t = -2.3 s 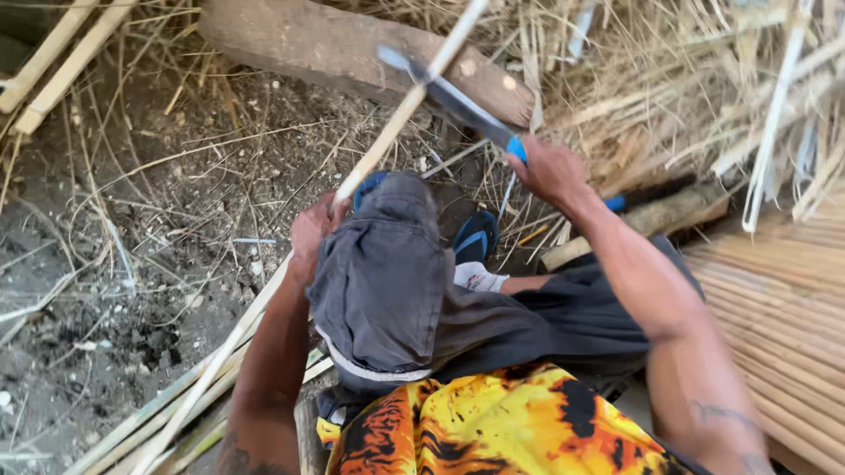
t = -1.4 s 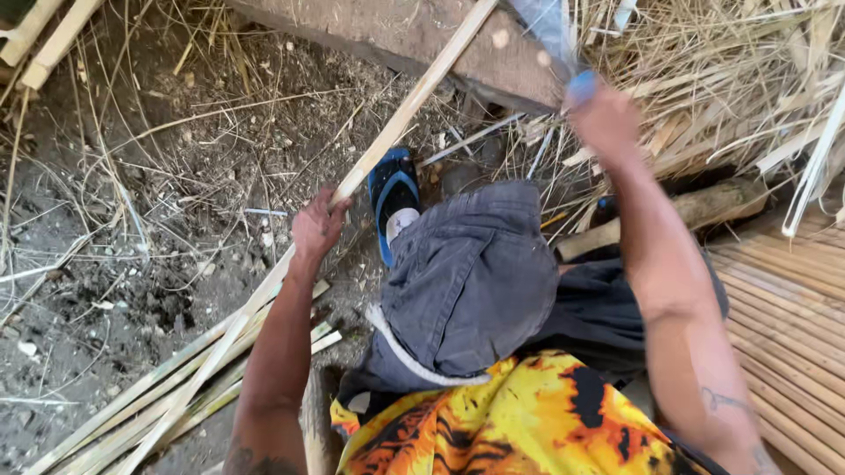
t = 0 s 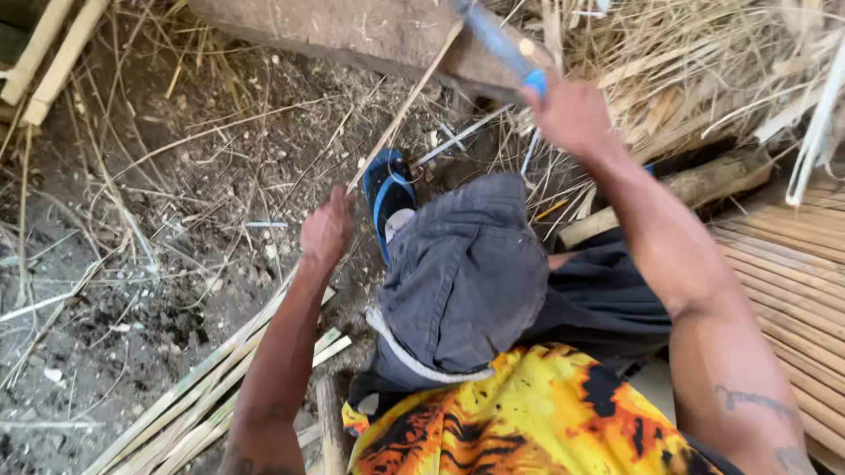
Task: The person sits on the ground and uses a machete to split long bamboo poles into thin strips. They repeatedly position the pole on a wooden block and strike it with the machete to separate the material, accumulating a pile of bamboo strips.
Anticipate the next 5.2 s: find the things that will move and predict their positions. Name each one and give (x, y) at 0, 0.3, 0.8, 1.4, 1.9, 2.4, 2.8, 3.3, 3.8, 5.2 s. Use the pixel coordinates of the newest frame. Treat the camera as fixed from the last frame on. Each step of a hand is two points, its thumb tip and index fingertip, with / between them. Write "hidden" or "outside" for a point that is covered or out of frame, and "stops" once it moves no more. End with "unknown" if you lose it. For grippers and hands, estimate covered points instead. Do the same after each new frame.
machete with blue handle: (502, 46) (582, 23) (385, 165) (401, 154) (534, 37) (535, 36) (667, 10) (421, 98) (427, 147) (483, 111)
long thin bamboo strip: (354, 185) (320, 219) (390, 158) (363, 183) (351, 207) (351, 196) (328, 227) (386, 169) (347, 192) (115, 72)
left hand: (348, 200)/(341, 199) (300, 258)/(294, 250) (381, 181)/(380, 191) (349, 215)/(350, 228) (348, 228)/(333, 212) (349, 207)/(343, 209) (291, 271)/(284, 257) (383, 176)/(386, 182) (326, 228)/(328, 229) (39, 53)/(39, 22)
right hand: (515, 106)/(543, 102) (591, 70)/(602, 72) (453, 187)/(474, 171) (483, 172)/(505, 162) (562, 99)/(582, 104) (538, 98)/(560, 104) (647, 38)/(649, 67) (464, 165)/(489, 166) (518, 145)/(536, 133) (484, 155)/(500, 152)

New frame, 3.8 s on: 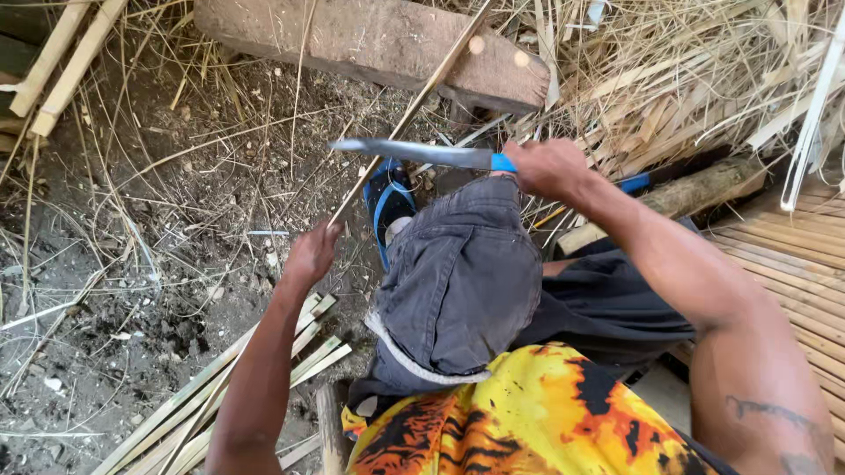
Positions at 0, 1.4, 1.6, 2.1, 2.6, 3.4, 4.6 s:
machete with blue handle: (429, 154) (485, 117) (541, 47) (546, 62) (379, 185) (492, 43) (471, 77)
long thin bamboo strip: (350, 198) (137, 73) (161, 134) (368, 176) (384, 174) (333, 227) (366, 198)
left hand: (329, 233)/(331, 235) (69, 53)/(70, 24) (176, 145)/(174, 117) (369, 192)/(362, 181) (376, 202)/(373, 212) (330, 244)/(323, 254) (365, 213)/(353, 218)
right hand: (518, 152)/(535, 141) (485, 160)/(500, 158) (516, 144)/(523, 160) (536, 155)/(549, 153) (495, 164)/(502, 157) (524, 99)/(545, 96) (517, 138)/(537, 133)

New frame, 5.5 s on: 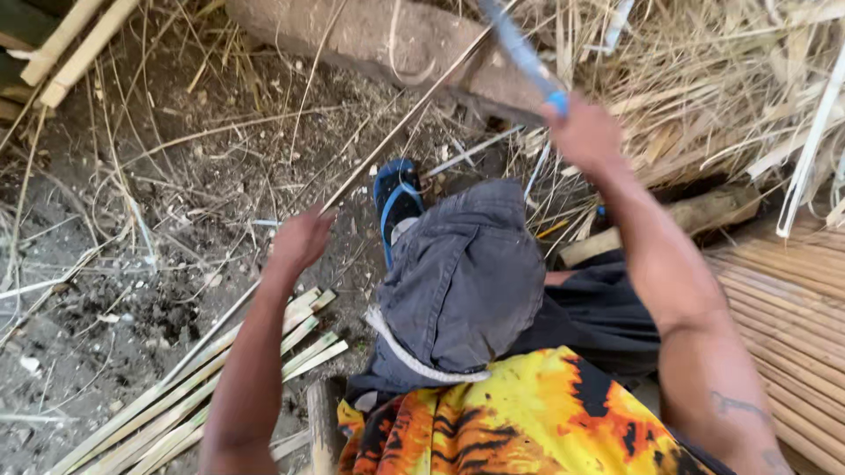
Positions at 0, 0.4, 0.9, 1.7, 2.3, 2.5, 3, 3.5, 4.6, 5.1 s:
machete with blue handle: (519, 50) (563, 35) (571, 39) (488, 62) (587, 37) (391, 174) (566, 48) (618, 35) (439, 110) (474, 76)
long thin bamboo strip: (337, 195) (359, 192) (318, 221) (334, 207) (317, 216) (347, 192) (349, 194) (323, 223) (353, 200) (353, 199)
left hand: (332, 215)/(324, 212) (354, 208)/(351, 211) (290, 268)/(285, 269) (319, 227)/(319, 231) (303, 235)/(300, 229) (331, 205)/(334, 200) (384, 179)/(364, 158) (308, 242)/(304, 249) (371, 181)/(368, 180) (353, 204)/(345, 209)
right hand: (548, 105)/(568, 113) (562, 78)/(577, 87) (572, 72)/(591, 77) (521, 102)/(549, 105) (598, 92)/(609, 105) (481, 170)/(506, 161) (572, 94)/(593, 104) (606, 69)/(608, 84) (496, 168)/(515, 159) (515, 142)/(531, 143)

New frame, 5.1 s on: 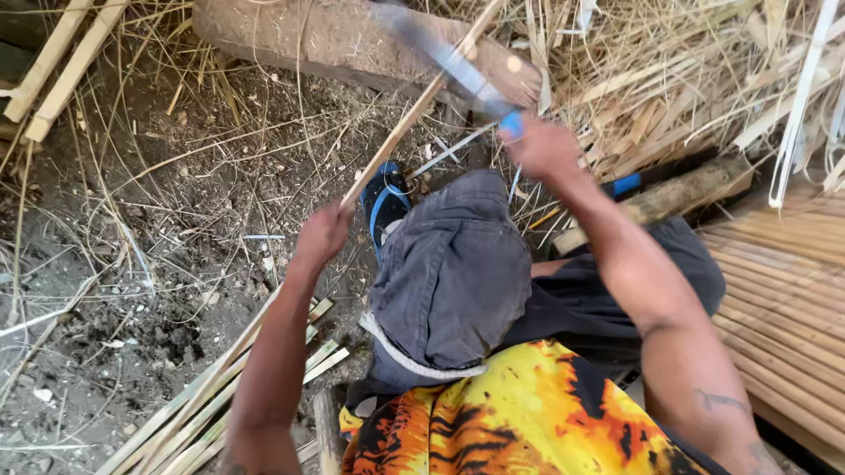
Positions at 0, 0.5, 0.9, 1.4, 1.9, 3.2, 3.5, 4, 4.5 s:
machete with blue handle: (456, 69) (506, 24) (496, 51) (640, 26) (487, 56) (508, 65) (480, 62) (400, 181) (523, 54)
long thin bamboo strip: (346, 202) (340, 207) (397, 125) (345, 216) (364, 210) (352, 206) (349, 211) (341, 231) (325, 235)
left hand: (347, 207)/(339, 213) (305, 266)/(296, 264) (409, 120)/(402, 113) (331, 245)/(323, 239) (364, 213)/(364, 230) (365, 194)/(358, 199) (363, 199)/(356, 201) (360, 206)/(354, 210) (379, 186)/(357, 182)
right hand: (502, 132)/(519, 131) (552, 87)/(579, 93) (520, 134)/(544, 121) (621, 55)/(633, 66) (530, 117)/(553, 118) (531, 115)/(550, 115) (532, 116)/(548, 121) (485, 189)/(497, 171) (540, 107)/(555, 117)

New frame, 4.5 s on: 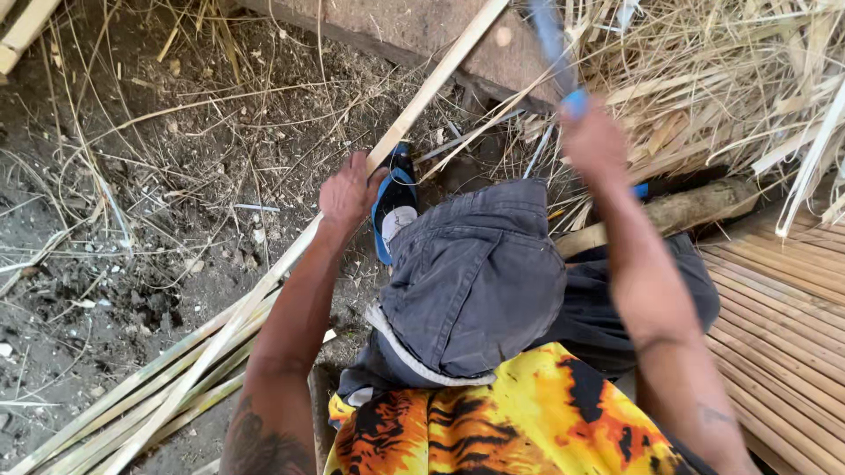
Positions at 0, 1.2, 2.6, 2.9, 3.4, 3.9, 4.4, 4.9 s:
machete with blue handle: (554, 47) (598, 33) outside (499, 70) (557, 73) (508, 36) (473, 8) (492, 53)
long thin bamboo strip: (323, 215) (338, 210) (330, 198) (324, 209) (322, 208) (240, 263) (196, 362) (177, 412)
left hand: (386, 169)/(362, 162) (351, 215)/(332, 213) (360, 167)/(351, 170) (328, 221)/(318, 218) (376, 169)/(368, 148) (276, 293)/(267, 278) (313, 279)/(302, 268) (334, 268)/(329, 264)
right hand: (564, 107)/(576, 118) (614, 95)/(634, 99) (621, 21)/(639, 42) (566, 120)/(590, 120) (562, 149)/(544, 174) (525, 119)/(516, 154) (511, 143)/(509, 153) (415, 173)/(422, 175)

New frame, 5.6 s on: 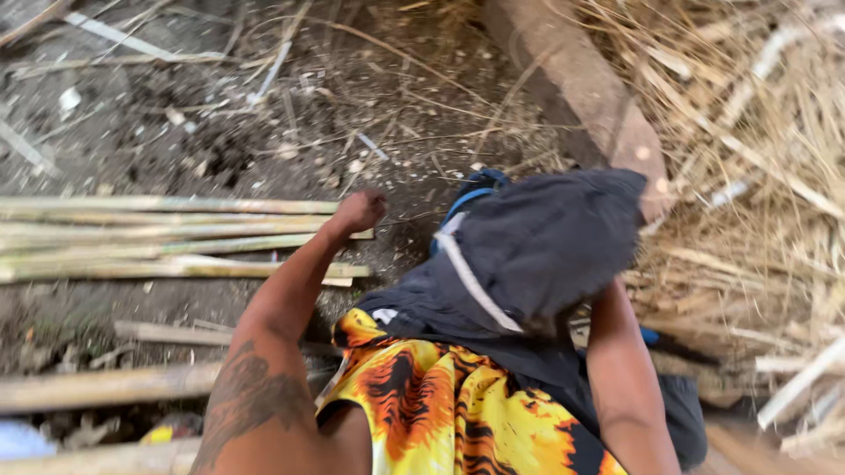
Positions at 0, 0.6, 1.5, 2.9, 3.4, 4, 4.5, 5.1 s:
machete with blue handle: (616, 108) (572, 74) (577, 92) (652, 226) (595, 166) (659, 158) (641, 152) (718, 187)
wide pale bamboo slat: outside outside outside (634, 138) (626, 166) (619, 153) (614, 163) (569, 171)
left hand: (385, 206)/(384, 201) (441, 53)/(443, 47) outside (489, 158)/(487, 141) (522, 187)/(520, 184) (491, 191)/(489, 199) (496, 184)/(489, 194) (422, 194)/(410, 212)
right hand: (571, 186)/(572, 187) (555, 162)/(560, 167) (553, 159)/(554, 163) (605, 274)/(614, 278) (593, 229)/(605, 240) (635, 223)/(646, 234) (633, 217)/(654, 225) (703, 226)/(712, 241)

